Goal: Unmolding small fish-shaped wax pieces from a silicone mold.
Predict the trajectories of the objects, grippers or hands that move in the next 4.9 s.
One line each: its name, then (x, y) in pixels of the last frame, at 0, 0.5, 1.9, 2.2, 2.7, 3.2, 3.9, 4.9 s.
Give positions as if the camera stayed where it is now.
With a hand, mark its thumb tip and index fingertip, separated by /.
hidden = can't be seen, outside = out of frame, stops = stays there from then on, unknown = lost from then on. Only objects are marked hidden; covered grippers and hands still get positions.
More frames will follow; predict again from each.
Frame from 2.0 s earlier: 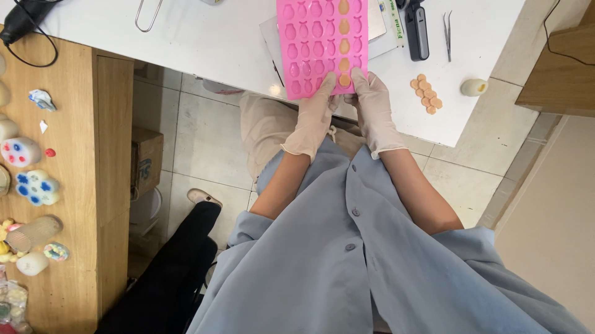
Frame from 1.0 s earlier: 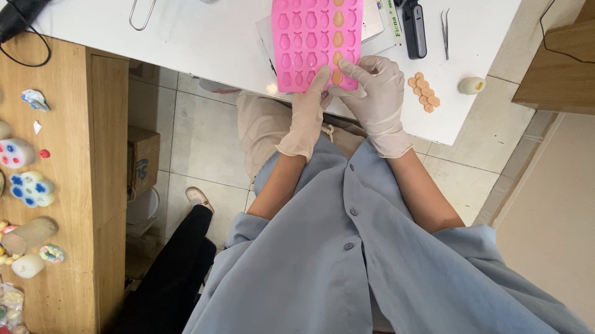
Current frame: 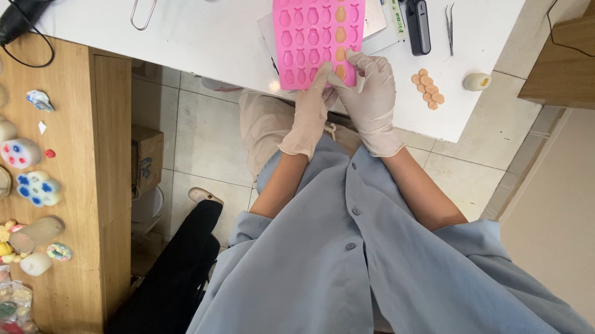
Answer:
pink silicone mold: (318, 37) (318, 36) (324, 30) (331, 29) (334, 34) (333, 38) (331, 39) (324, 32)
orange wax fish: (340, 72) (345, 71) hidden (454, 124) (464, 120) (455, 119) (453, 117) hidden
orange wax fish: (340, 55) (340, 54) (337, 61) (339, 59) (339, 64) (338, 66) (335, 68) (339, 63)
orange wax fish: (340, 34) (340, 34) (339, 41) (340, 40) (342, 44) (340, 47) (337, 49) (341, 44)
right hand: (330, 79)/(350, 55) (347, 73)/(356, 63) (404, 92)/(407, 91) (447, 121)/(452, 118) (451, 119)/(463, 113) (447, 123)/(458, 117) (445, 123)/(456, 115) (453, 92)/(451, 88)

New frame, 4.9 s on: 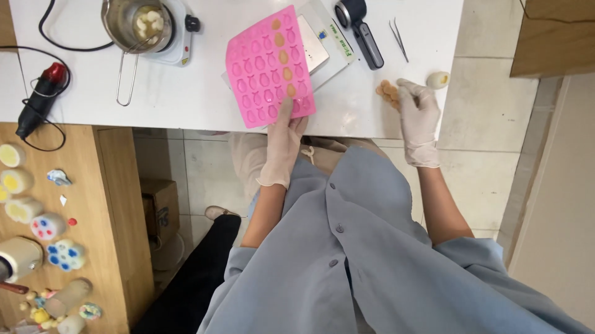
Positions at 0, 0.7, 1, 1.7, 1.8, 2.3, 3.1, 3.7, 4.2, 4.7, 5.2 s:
pink silicone mold: (269, 69) (269, 78) (272, 77) (280, 71) (282, 70) (282, 70) (283, 67) stops
orange wax fish: (290, 91) (295, 95) (298, 93) (306, 92) (307, 91) (306, 90) (308, 88) (304, 89) (297, 93) (293, 98) (292, 104)
orange wax fish: (287, 74) (290, 80) (292, 77) (301, 77) (302, 77) (302, 76) (301, 74) stops
left hand: (286, 103)/(286, 93) (284, 100)/(283, 96) (286, 97)/(283, 92) (295, 94)/(284, 89) (296, 93)/(288, 89) (293, 92)/(282, 89) (293, 92)/(283, 87) (292, 90)/(288, 87) (293, 91)/(294, 89) (290, 90)/(291, 86) (287, 95)/(291, 85)
right hand: (401, 91)/(400, 88) (300, 84)/(296, 84) (302, 80)/(296, 82) (312, 78)/(306, 80) (313, 78)/(308, 78) (313, 77)/(308, 77) (312, 77)/(306, 79) (296, 95)/(299, 74) (291, 103)/(295, 79) (297, 108)/(297, 91) (291, 116)/(301, 88)

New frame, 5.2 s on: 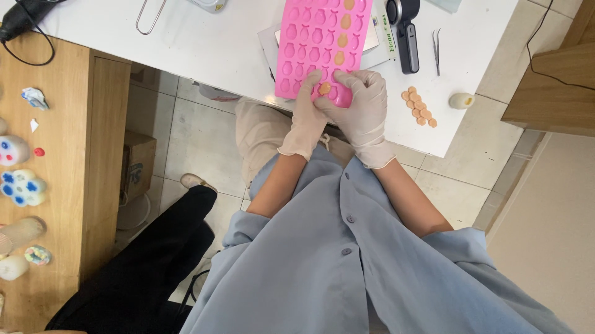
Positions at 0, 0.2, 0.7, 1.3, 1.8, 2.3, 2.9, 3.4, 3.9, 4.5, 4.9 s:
pink silicone mold: (322, 46) (324, 47) (328, 44) (339, 57) (342, 59) (344, 58) (341, 58) (343, 61) (342, 62) (330, 57) (319, 61)
orange wax fish: (324, 89) (326, 89) (335, 97) (401, 130) (440, 149) (437, 146) (437, 142) (437, 141) (435, 141) (425, 143) (425, 143)
orange wax fish: (339, 58) (340, 59) (344, 62) (346, 71) (346, 72) (349, 72) (346, 72) (349, 73) (347, 75) (340, 74) (334, 76)
left hand: (316, 79)/(320, 70) (312, 74)/(321, 68) (314, 77)/(329, 71) (327, 84)/(327, 74) (329, 86)/(327, 78) (331, 86)/(330, 78) (329, 86)/(327, 78) (332, 88)/(329, 79) (331, 89)/(328, 79) (319, 88)/(320, 80) (284, 106)/(275, 102)
right hand: (320, 102)/(339, 76) (317, 102)/(335, 77) (335, 104)/(337, 90) (430, 152)/(431, 149) (437, 157)/(452, 148) (433, 153)/(441, 149) (435, 146)/(439, 149) (433, 145)/(439, 147) (432, 146)/(438, 147) (440, 148)/(450, 143) (390, 102)/(393, 96)

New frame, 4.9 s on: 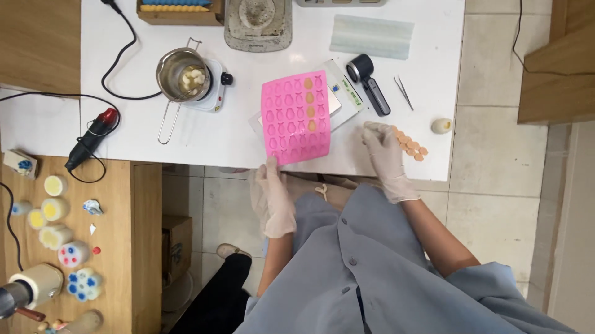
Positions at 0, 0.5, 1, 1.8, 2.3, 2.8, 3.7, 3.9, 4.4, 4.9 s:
pink silicone mold: (296, 118) (304, 111) (317, 84) (317, 87) (303, 67) (294, 82) (292, 99) stops
orange wax fish: (311, 125) (321, 117) (325, 106) (333, 79) (336, 80) (320, 89) (315, 95) stops
left hand: (274, 159)/(270, 158) (296, 206)/(278, 175) (313, 172)/(306, 132) (313, 93)/(316, 70) (322, 86)/(315, 70) (306, 90)/(300, 77) (299, 96)/(292, 89) stops
right hand: (365, 133)/(369, 127) (330, 105)/(327, 112) (328, 63)/(327, 75) (342, 65)/(339, 70) (343, 65)/(340, 64) (328, 76)/(329, 81) (324, 80)/(324, 84) (324, 80)/(324, 85) (320, 80)/(321, 88) (320, 83)/(321, 91)

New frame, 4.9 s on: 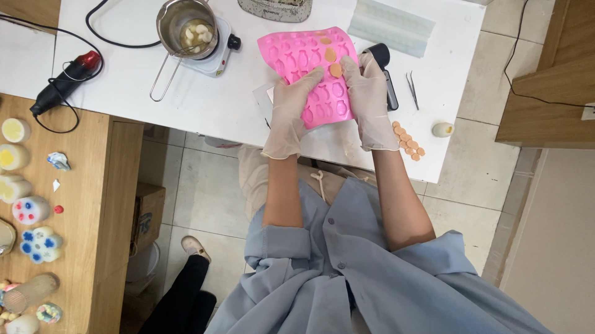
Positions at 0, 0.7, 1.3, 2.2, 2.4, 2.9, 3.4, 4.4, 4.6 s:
pink silicone mold: (311, 73) (298, 82) (298, 81) (310, 89) (313, 87) stops
orange wax fish: (336, 71) (322, 90) (322, 91) (417, 144) (431, 155) (430, 153) (427, 155) stops
left hand: (320, 70)/(310, 65) (310, 90)/(306, 84) (308, 90)/(307, 85) (314, 95)/(307, 87) stops
right hand: (347, 59)/(345, 68) (333, 78)/(339, 60) (317, 101)/(326, 80) (410, 150)/(418, 142) (428, 158)/(434, 156) (423, 157)/(430, 148) (418, 158)/(425, 149) stops

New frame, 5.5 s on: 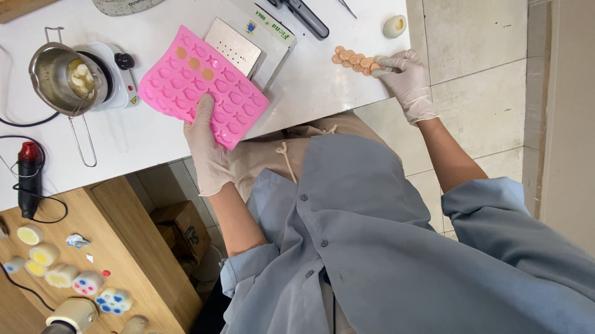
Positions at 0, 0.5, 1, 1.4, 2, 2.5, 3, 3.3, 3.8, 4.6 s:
pink silicone mold: (204, 86) (204, 87) (200, 87) (194, 95) (144, 77) (29, 54) (46, 73) (64, 63) (85, 50) (139, 55)
left hand: (207, 96)/(201, 85) (206, 97)/(200, 85) (205, 96)/(199, 85) (203, 101)/(189, 86) (130, 112)/(123, 74) (64, 77)/(60, 45) (48, 75)/(43, 37) (71, 63)/(74, 33) (84, 49)/(89, 31) (129, 44)/(132, 37)
right hand: (372, 76)/(377, 61) (371, 79)/(377, 61) (390, 58)/(394, 51) (415, 53)/(407, 55) (141, 20)/(140, 12) outside (7, 33)/(26, 31) (33, 33)/(45, 31) (59, 10)/(74, 16) (120, 17)/(133, 30)

